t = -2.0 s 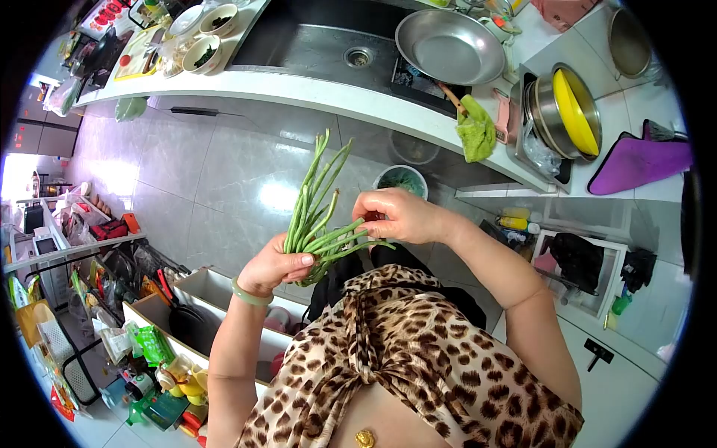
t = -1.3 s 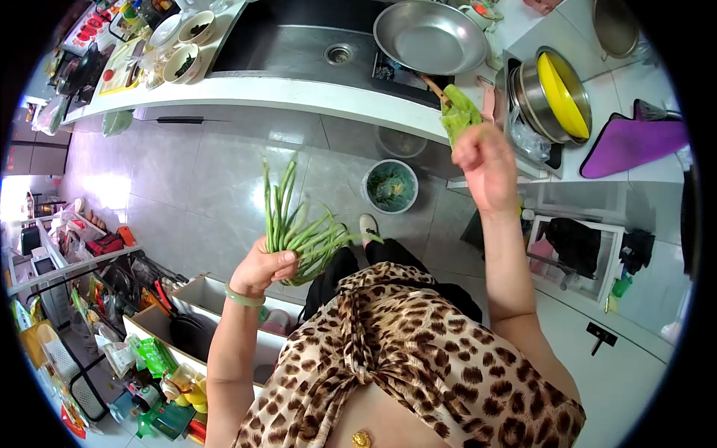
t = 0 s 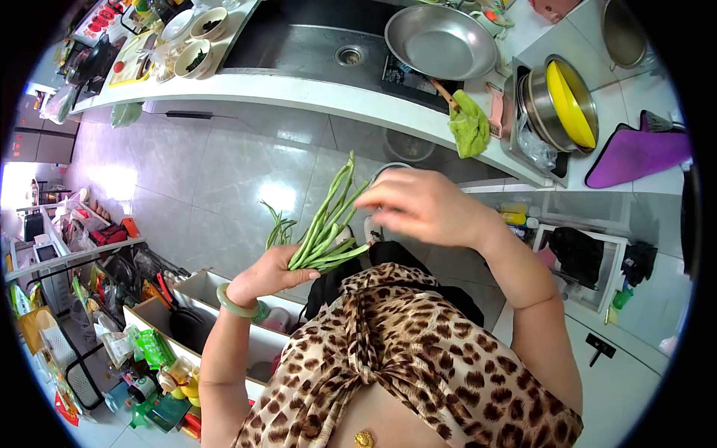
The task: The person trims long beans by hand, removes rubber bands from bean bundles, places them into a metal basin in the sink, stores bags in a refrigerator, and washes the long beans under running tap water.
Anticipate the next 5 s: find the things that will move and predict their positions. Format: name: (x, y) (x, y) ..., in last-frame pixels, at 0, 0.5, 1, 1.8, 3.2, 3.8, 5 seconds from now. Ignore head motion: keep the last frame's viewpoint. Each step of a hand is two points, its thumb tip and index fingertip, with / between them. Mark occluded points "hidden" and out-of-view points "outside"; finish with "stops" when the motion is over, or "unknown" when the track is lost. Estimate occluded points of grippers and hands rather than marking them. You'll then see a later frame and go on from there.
loose bunch of long beans: (318, 237) (319, 233) (328, 230) (333, 233) (329, 244) (322, 234) (334, 245)
left hand: (318, 275)/(313, 267) (326, 266)/(322, 258) (330, 267)/(329, 254) (337, 264)/(334, 256) (328, 280)/(327, 263) (324, 262)/(316, 250) (329, 279)/(319, 266)
right hand: (381, 220)/(366, 203) (357, 188)/(356, 185) (392, 205)/(380, 183) (434, 168)/(428, 157) (371, 187)/(356, 181) (373, 176)/(369, 176) (377, 202)/(377, 197)

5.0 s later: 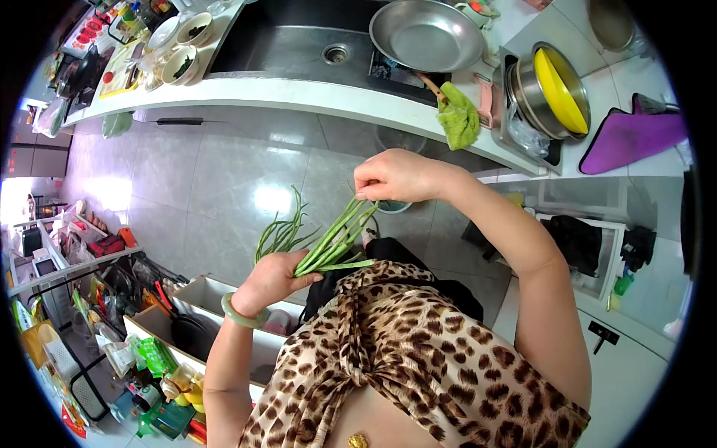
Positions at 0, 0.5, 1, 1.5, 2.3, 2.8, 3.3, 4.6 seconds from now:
loose bunch of long beans: (325, 244) (328, 232) (300, 227) (301, 240) (289, 237) (277, 232) (275, 223) (303, 223)
left hand: (321, 278)/(311, 266) (326, 264)/(319, 249) (299, 265)/(296, 255) (296, 280)/(294, 267) (288, 274)/(288, 263) (280, 269)/(282, 261) (282, 252)/(284, 244) (306, 255)/(310, 248)
right hand: (365, 198)/(366, 193) (393, 165)/(385, 168) (462, 166)/(455, 158) (358, 196)/(347, 187) (381, 182)/(358, 159) (384, 196)/(385, 199) (486, 142)/(479, 160) (345, 206)/(334, 189)

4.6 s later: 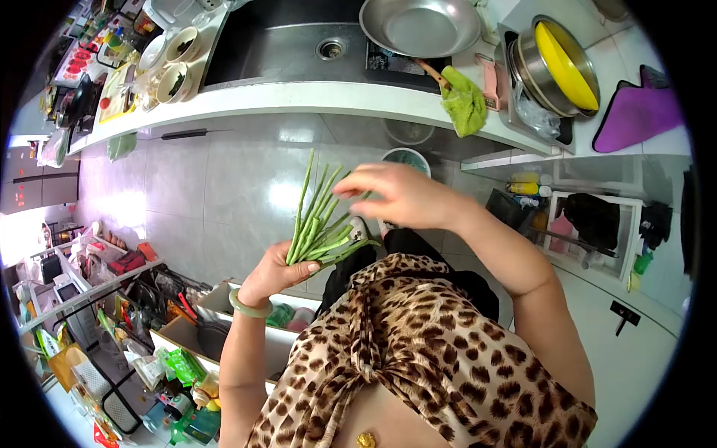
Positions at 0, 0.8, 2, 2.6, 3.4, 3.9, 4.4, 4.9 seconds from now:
loose bunch of long beans: (311, 233) (286, 235) (269, 216) (180, 239) (142, 93) outside (279, 47) (309, 29)
round steel basin: (420, 22) (420, 22) (420, 22) (420, 22) (402, 15) (283, 30) (285, 40) (297, 44)
left hand: (317, 266)/(322, 258) (290, 256)/(292, 252) (232, 221)/(239, 186) (148, 229)/(152, 223) (107, 81)/(116, 70) outside (275, 34)/(270, 39) (299, 15)/(305, 19)
right hand: (349, 217)/(337, 200) (445, 93)/(428, 103) (294, 222)/(291, 233) (428, 64)/(421, 74) (424, 55)/(423, 61) (317, 46)/(318, 55) (312, 57)/(310, 67) (325, 61)/(326, 70)

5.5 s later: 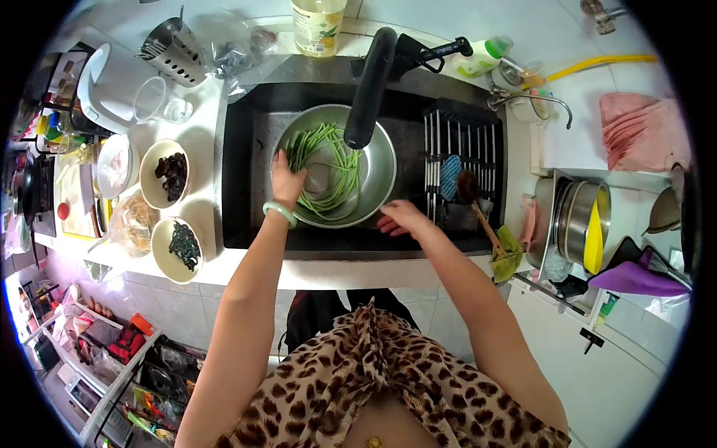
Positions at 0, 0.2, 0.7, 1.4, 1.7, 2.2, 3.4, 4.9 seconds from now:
left hand: (304, 169)/(282, 149) (284, 185)/(287, 180) (249, 306)/(261, 324) (127, 326)/(135, 336) (113, 336)/(121, 343) (113, 384)/(118, 386) (36, 321)/(35, 319) unknown
right hand: (380, 205)/(379, 213) (420, 159)/(413, 159) (341, 189)/(334, 189) (272, 244)/(270, 237) (174, 248)/(173, 241) (55, 302)/(55, 300) unknown

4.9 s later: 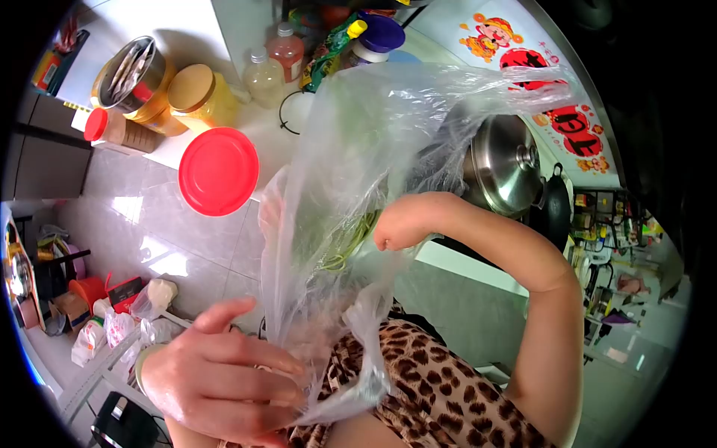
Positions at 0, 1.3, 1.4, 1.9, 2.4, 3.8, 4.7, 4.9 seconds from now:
clear plastic bag of beans: (353, 207) (345, 179) (342, 182) (344, 181) (340, 189) (367, 182) (391, 141) (392, 207)
banded bundle of long beans: hidden hidden hidden (356, 156) (348, 172) (350, 162) (477, 236) (591, 263)
left hand: (299, 441)/(276, 421) (317, 160)/(335, 152) (310, 151)/(330, 151) (341, 156)/(352, 159) (316, 189)/(318, 194) (358, 171)/(360, 167) (321, 318)/(394, 263) (444, 394)/(518, 295)
right hand: (390, 239)/(388, 241) (388, 167)/(385, 148) (382, 176)/(377, 149) (373, 177)/(376, 164) (430, 146)/(431, 145) (451, 139)/(448, 103) (545, 112)/(524, 100) (522, 181)/(507, 169)

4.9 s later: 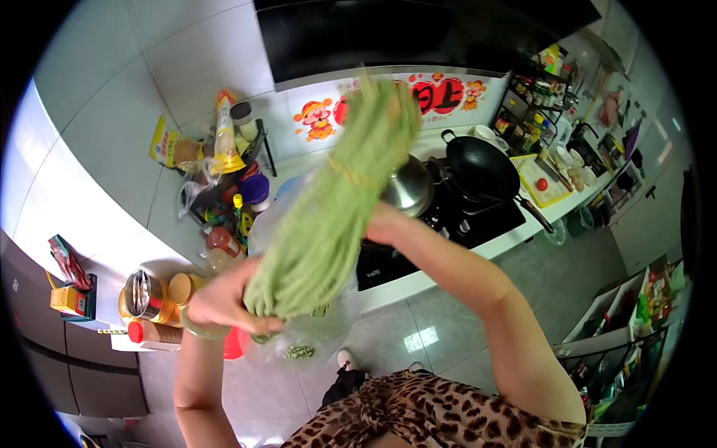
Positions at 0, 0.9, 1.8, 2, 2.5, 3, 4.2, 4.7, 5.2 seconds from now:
clear plastic bag of beans: (303, 280) (582, 301) hidden hidden hidden hidden hidden hidden hidden
banded bundle of long beans: (334, 207) (628, 297) (632, 250) (642, 242) (645, 227) (654, 206) (636, 172) stops
clear plastic binding strip: hidden (612, 325) (632, 256) (642, 251) (644, 240) (643, 229) (645, 176) (621, 200) (633, 174)
left hand: (280, 329)/(299, 265) (617, 313)/(616, 294) (630, 245)/(631, 248) (643, 243)/(641, 239) (646, 219)/(647, 226) (655, 204)/(656, 212) (637, 169)/(636, 171) (640, 166)/(639, 171) (637, 165)/(635, 165)
right hand: (340, 202)/(327, 206) (623, 309)/(621, 298) (630, 263)/(635, 259) (640, 257)/(643, 254) (652, 243)/(651, 243) (646, 223)/(645, 224) (648, 176)/(647, 175) (625, 206)/(624, 208) (635, 172)/(634, 169)

